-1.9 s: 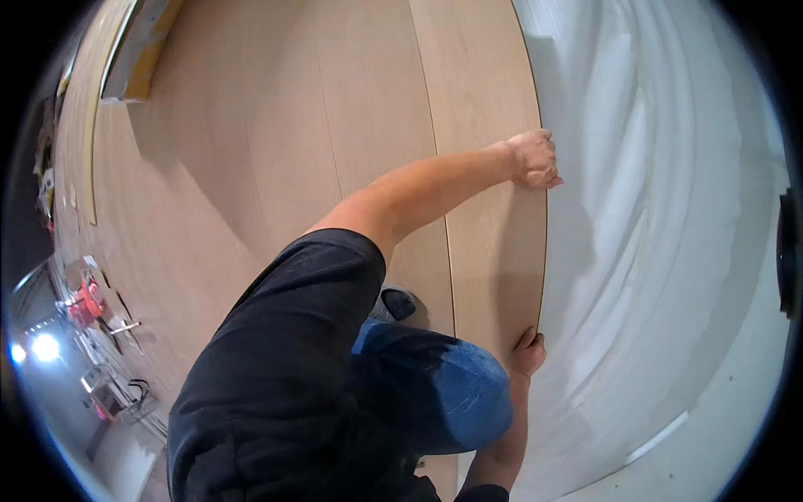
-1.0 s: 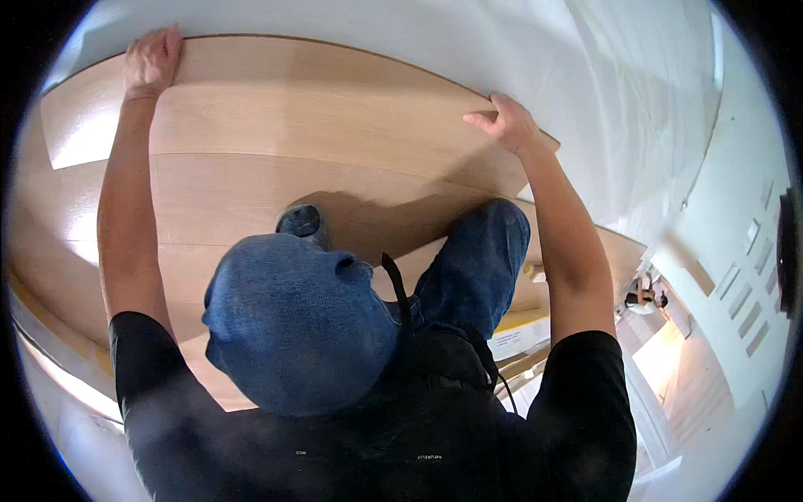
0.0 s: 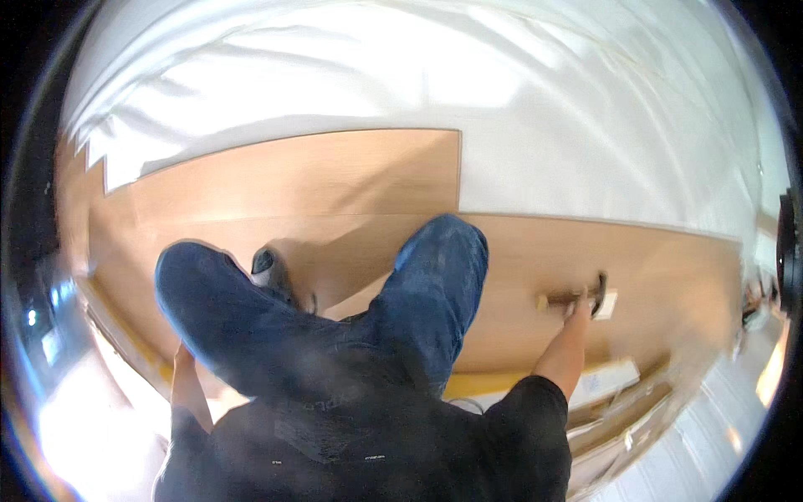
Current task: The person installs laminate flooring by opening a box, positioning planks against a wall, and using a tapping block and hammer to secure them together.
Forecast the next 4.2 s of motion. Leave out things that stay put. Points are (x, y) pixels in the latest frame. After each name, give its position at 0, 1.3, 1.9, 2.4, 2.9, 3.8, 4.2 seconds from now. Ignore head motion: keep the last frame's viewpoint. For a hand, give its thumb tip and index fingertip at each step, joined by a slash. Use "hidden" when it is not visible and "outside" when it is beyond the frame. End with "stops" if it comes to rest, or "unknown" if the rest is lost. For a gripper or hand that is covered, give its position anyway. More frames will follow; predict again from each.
claw hammer with wooden handle: (580, 297) (159, 164) (206, 112) (189, 100) (192, 87) (187, 99) (309, 75)
white rectangular tapping block: (604, 305) (295, 94) (278, 87) (285, 87) (293, 87) (287, 105) (336, 129)
left hand: (205, 319)/(199, 307) (178, 124)/(183, 116) (175, 116)/(181, 114) (175, 132)/(179, 123) (182, 127)/(188, 118) (185, 130)/(190, 121) (228, 127)/(218, 113)
right hand: (584, 289)/(579, 300) (222, 141)/(215, 132) (256, 93)/(268, 77) (223, 78)/(221, 67) (221, 62)/(219, 56) (227, 83)/(230, 70) (371, 77)/(374, 62)

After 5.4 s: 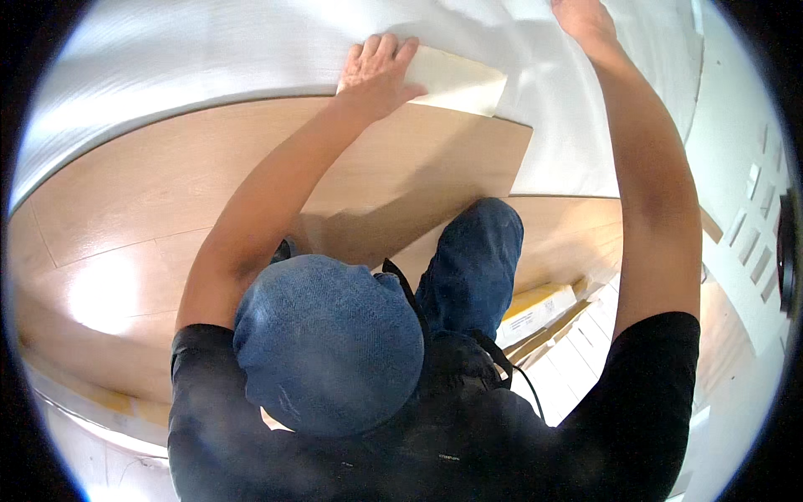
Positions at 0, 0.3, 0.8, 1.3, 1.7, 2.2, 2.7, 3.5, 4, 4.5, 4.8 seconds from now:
claw hammer with wooden handle: (498, 29) (501, 26) (455, 91) (460, 85) (518, 178) (505, 185) (487, 144) (543, 173) (517, 162) (530, 165) (525, 167)
white rectangular tapping block: (449, 82) (455, 87) (419, 68) (448, 56) (532, 160) (516, 166) (499, 129) (494, 143) (493, 134) (486, 126) (494, 126)
left hand: (422, 90)/(415, 44) (422, 92)/(417, 43) (218, 260)/(192, 241) (273, 360)/(251, 358) (152, 413)/(112, 405) (454, 192)/(452, 170) (440, 194)/(437, 177) (469, 171)/(472, 160) (464, 156)/(475, 136) (460, 148)/(480, 130) (466, 147)/(485, 128)
right hand: (560, 3)/outside (523, 41)/(517, 32) (457, 102)/(459, 79) (465, 96)/(476, 88) (509, 178)/(514, 175) (500, 192)/(505, 189) (485, 153)/(490, 150) (536, 162)/(538, 168) (518, 158)/(515, 155) stops

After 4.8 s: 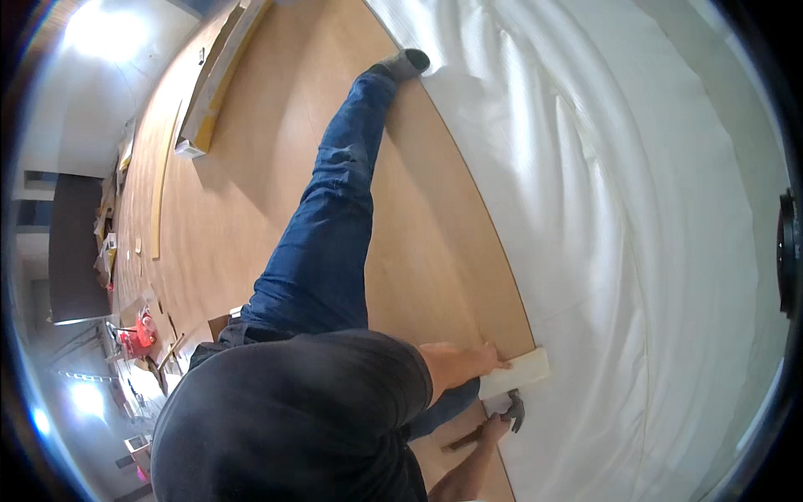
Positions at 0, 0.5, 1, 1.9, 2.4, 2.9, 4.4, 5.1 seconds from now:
claw hammer with wooden handle: (499, 422) (503, 420) (518, 396) (422, 395) hidden hidden hidden hidden
white rectangular tapping block: (516, 373) (511, 371) (510, 372) hidden hidden hidden (364, 159) (364, 159)
long cardboard flooring box: (217, 75) (217, 75) (217, 75) (217, 75) (190, 89) (203, 75) outside outside
light oak laminate plank: hidden hidden hidden hidden (186, 84) (186, 84) (210, 104) (210, 62)
left hand: (485, 364)/(510, 369) (485, 367)/(505, 369) (403, 215)/(409, 211) (195, 158)/(189, 151) (206, 134)/(206, 137) (229, 120)/(231, 123) (232, 131)/(223, 118) (172, 96)/(175, 92)
right hand: (498, 415)/(501, 413) (501, 414)/(503, 413) (516, 382)/(519, 379) (451, 358)/(466, 374) (409, 295)/(429, 316) (402, 242)/(422, 262) (479, 301)/(486, 308) outside

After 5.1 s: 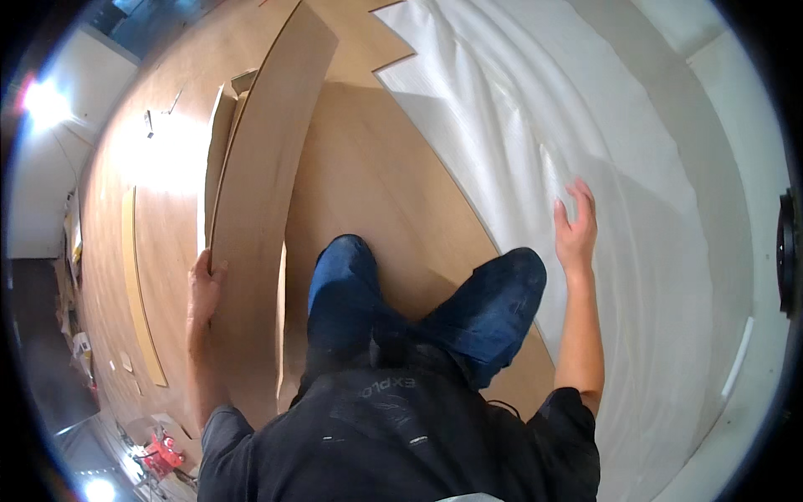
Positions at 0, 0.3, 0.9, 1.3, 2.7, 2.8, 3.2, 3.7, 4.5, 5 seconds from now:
claw hammer with wooden handle: hidden hidden hidden hidden (491, 314) (491, 314) (491, 314) (479, 342) (464, 173) (498, 174)
white rectangular tapping block: (482, 315) (482, 315) (482, 315) (482, 315) (482, 315) (482, 315) (482, 315) (482, 315) (476, 169) (468, 107)
light oak laminate plank: (257, 201) (343, 107) (448, 121) (455, 142) (484, 174) (483, 172) (493, 205) (461, 183) (442, 137) (442, 137)
left hand: (223, 262)/(217, 249) (262, 162)/(259, 137) (454, 89)/(431, 86) (493, 140)/(469, 137) (467, 118)/(456, 117) (460, 114)/(447, 113) (458, 120)/(446, 118) (443, 108)/(445, 101) (477, 148)/(479, 148) (465, 81)/(464, 84)
right hand: (559, 206)/(570, 192) (532, 141)/(560, 85) (521, 150)/(536, 165) (525, 212)/(531, 233) (541, 242)/(545, 258) (539, 236)/(544, 251) (532, 262)/(549, 265) (467, 356)/(474, 354) (469, 195)/(479, 196) (502, 207)/(514, 216)

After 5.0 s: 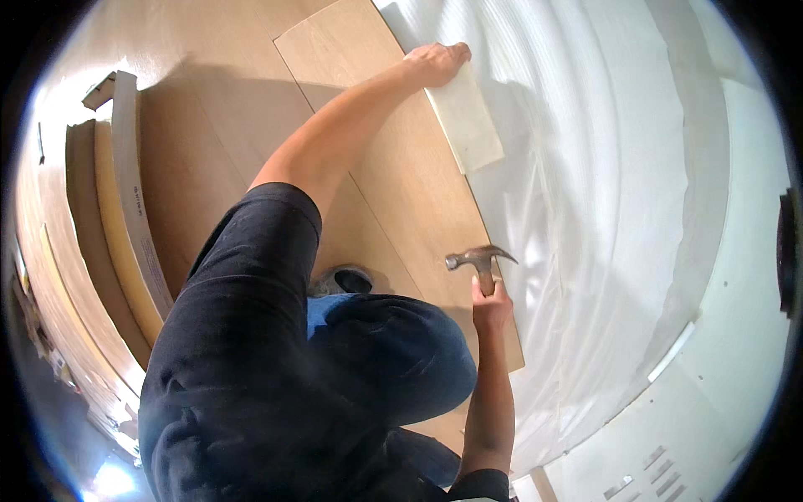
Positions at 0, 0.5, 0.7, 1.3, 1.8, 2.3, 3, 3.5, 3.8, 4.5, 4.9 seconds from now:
claw hammer with wooden handle: (486, 275) (548, 206) (582, 140) (541, 116) (586, 186) (585, 292) (596, 300) (586, 289) (607, 248) (532, 111) (532, 101)
white rectangular tapping block: (464, 118) (464, 122) (473, 120) (472, 123) (485, 166) (524, 280) (527, 285) (525, 292) (489, 180) (462, 102) (462, 102)
left hand: (468, 57)/(464, 55) (460, 68)/(461, 61) (469, 72)/(472, 62) (470, 72)/(473, 62) (479, 139)/(489, 107) (515, 271)/(534, 238) (516, 276)/(537, 246) (500, 287)/(535, 262) (444, 152)/(493, 130) (424, 143)/(443, 105) (421, 134)/(438, 106)
right hand: (477, 279)/(488, 289) (546, 223)/(567, 229) (576, 167)/(587, 158) (559, 148)/(561, 122) (580, 216)/(591, 203) (586, 310)/(588, 293) (594, 314)/(592, 308) (583, 316)/(588, 303) (604, 273)/(610, 263) (540, 140)/(543, 125) (530, 132)/(540, 124)

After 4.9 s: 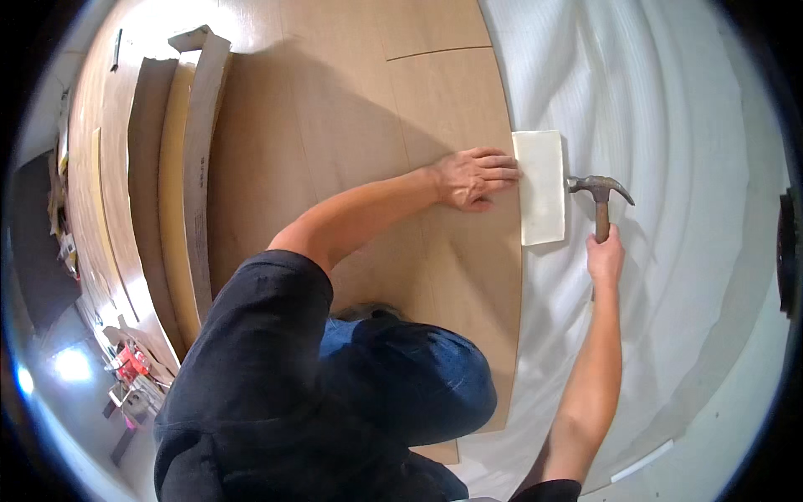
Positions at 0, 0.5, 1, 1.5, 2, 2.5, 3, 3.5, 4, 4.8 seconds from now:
claw hammer with wooden handle: (602, 216) (539, 202) (520, 415) (476, 419) (476, 413) (477, 412) (465, 437) (465, 429) (470, 441) (468, 447)
white rectangular tapping block: (540, 187) (545, 177) (535, 414) (494, 430) (492, 426) (491, 424) (487, 427) (483, 423) (482, 411) (484, 422)
left hand: (490, 205)/(515, 184) (479, 167)/(499, 163) (323, 235)/(333, 212) (546, 381)/(564, 366) (454, 404)/(463, 399) (459, 409)/(459, 402) (461, 409)/(470, 411) (465, 409)/(475, 412) (464, 395)/(472, 399) (466, 405)/(476, 412)
right hand: (590, 234)/(602, 229) (526, 222)/(543, 222) (505, 419)/(513, 422) (470, 419)/(466, 420) (466, 415)/(466, 415) (467, 413)/(466, 414) (458, 434)/(457, 433) (455, 432)/(461, 428) (461, 434)/(459, 436) (460, 440)/(459, 438)

